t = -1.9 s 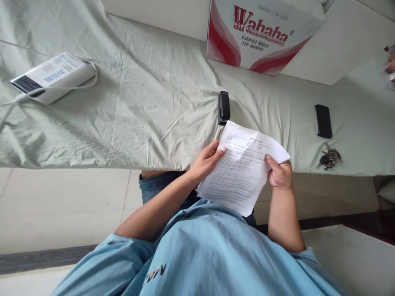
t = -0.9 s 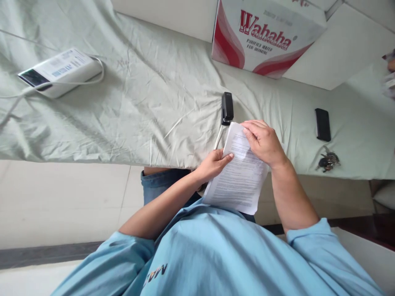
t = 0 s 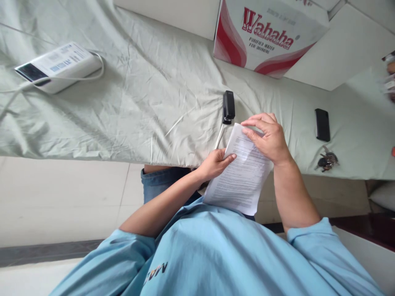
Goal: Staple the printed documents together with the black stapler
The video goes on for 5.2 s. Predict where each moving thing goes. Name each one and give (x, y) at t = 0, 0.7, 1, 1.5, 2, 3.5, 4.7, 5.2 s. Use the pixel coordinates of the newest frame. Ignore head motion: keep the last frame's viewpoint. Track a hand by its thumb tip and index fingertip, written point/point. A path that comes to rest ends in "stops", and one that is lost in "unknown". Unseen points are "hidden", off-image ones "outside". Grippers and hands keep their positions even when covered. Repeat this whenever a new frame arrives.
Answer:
stack of printed documents: (241, 171) (242, 173) (242, 172) (242, 171) (242, 172) (252, 169) (248, 167) (257, 170)
left hand: (242, 155)/(233, 164) (241, 154)/(233, 162) (241, 154)/(234, 162) (239, 155)/(236, 160) (238, 155)/(236, 161) (243, 167)/(239, 176) (225, 174)/(224, 181) (221, 189)/(218, 191)
right hand: (243, 129)/(240, 127) (242, 127)/(242, 131) (241, 126)/(242, 131) (241, 127)/(241, 131) (240, 127)/(241, 131) (279, 168)/(275, 168) (269, 161)/(263, 164) (274, 155)/(270, 158)

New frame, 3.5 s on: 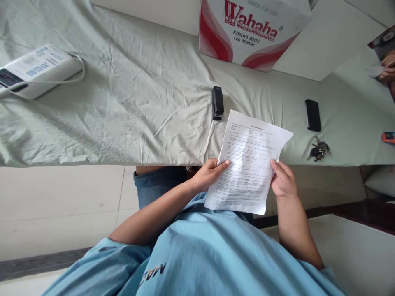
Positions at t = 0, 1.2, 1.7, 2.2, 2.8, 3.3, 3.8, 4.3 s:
stack of printed documents: (245, 163) (241, 162) (251, 164) (245, 157) (243, 154) (244, 161) (234, 148) (235, 146)
left hand: (235, 161)/(232, 170) (218, 169)/(218, 177) (215, 185)/(213, 187) (214, 134)/(220, 130) (206, 125)/(222, 112) (210, 121)/(212, 108) (221, 132)/(214, 135) (207, 120)/(212, 129)
right hand: (271, 160)/(268, 160) (262, 154)/(257, 158) (266, 148)/(263, 151) (256, 138)/(253, 141) (257, 138)/(254, 141) (263, 148)/(258, 148) (255, 139)/(258, 132) (262, 137)/(262, 131)

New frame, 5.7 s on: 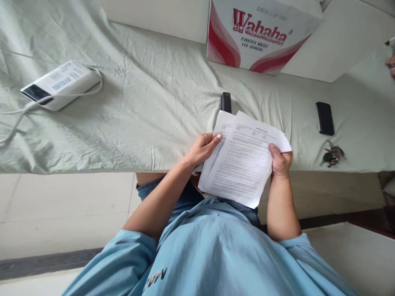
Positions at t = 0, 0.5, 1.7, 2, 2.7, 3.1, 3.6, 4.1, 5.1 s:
stack of printed documents: (243, 159) (242, 160) (239, 155) (239, 154) (239, 124) (271, 100) (249, 136) (253, 134) (262, 159)
left hand: (224, 134)/(223, 147) (224, 134)/(225, 144) (215, 127)/(225, 137) (217, 128)/(226, 137) (200, 115)/(210, 116) (205, 110)/(213, 108) (209, 134)/(206, 125) (223, 124)/(219, 128) (223, 102)/(220, 89)
right hand: (269, 143)/(268, 139) (269, 144)/(269, 140) (268, 138)/(270, 142) (268, 136)/(271, 140) (281, 173)/(273, 157) (279, 156)/(295, 136) (267, 155)/(275, 147) (269, 161)/(271, 151) (269, 181)/(275, 175)

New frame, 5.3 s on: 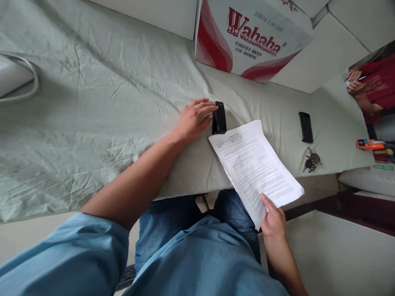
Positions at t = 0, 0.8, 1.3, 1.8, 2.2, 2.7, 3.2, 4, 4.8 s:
stack of printed documents: (256, 169) (248, 171) (269, 167) (229, 162) (230, 154) (240, 151) (243, 153) (243, 148) (236, 152)
black stapler: (219, 118) (221, 118) (221, 121) (214, 111) (214, 111) (214, 111) (214, 111) hidden hidden
left hand: (210, 116)/(218, 109) (214, 129)/(230, 125) (218, 114)/(220, 122) (228, 136)/(226, 139) (226, 130)/(223, 127) (217, 111)/(226, 126) (218, 116)/(226, 123) (219, 120)/(220, 118) (222, 121)/(224, 122)
right hand: (262, 193)/(266, 185) (254, 197)/(256, 187) (256, 197)/(260, 187) (263, 191)/(256, 182) (256, 155)/(261, 144) (268, 150)/(267, 145) (270, 150)/(270, 146) (274, 149)/(273, 155) (267, 146)/(268, 152)

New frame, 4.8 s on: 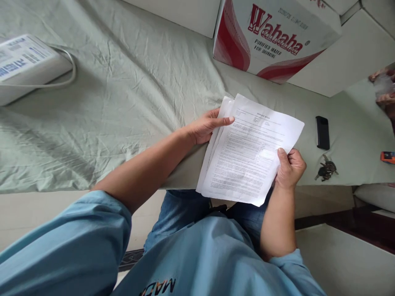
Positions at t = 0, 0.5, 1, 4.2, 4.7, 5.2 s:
stack of printed documents: (246, 151) (256, 134) (281, 148) (281, 153) (289, 157) (266, 160)
left hand: (235, 118)/(236, 120) (230, 111)/(232, 109) (238, 120)/(244, 115) (233, 145)/(232, 142) (241, 143)/(232, 140) (238, 141)/(228, 141)
right hand: (279, 148)/(279, 155) (250, 205)/(245, 202) unknown

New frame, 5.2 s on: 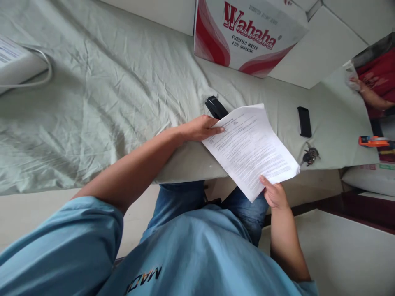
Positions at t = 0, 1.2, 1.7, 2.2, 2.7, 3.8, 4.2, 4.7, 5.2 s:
stack of printed documents: (252, 150) (264, 150) (263, 150) (266, 155) (249, 151) (247, 153) (249, 158) (249, 157) (249, 155)
left hand: (224, 133)/(215, 134) (211, 121)/(228, 116) (211, 123)/(228, 121) (215, 120)/(227, 115) (236, 140)/(238, 138) (226, 128)/(231, 135) (227, 131)/(231, 136) (232, 140)/(233, 139) (234, 136)/(235, 139)
right hand: (260, 175)/(261, 167) (265, 176)/(269, 169) (264, 176)/(267, 168) (265, 182)/(268, 175) (252, 184)/(252, 175) (273, 151)/(271, 153) (275, 154)/(272, 152) stops

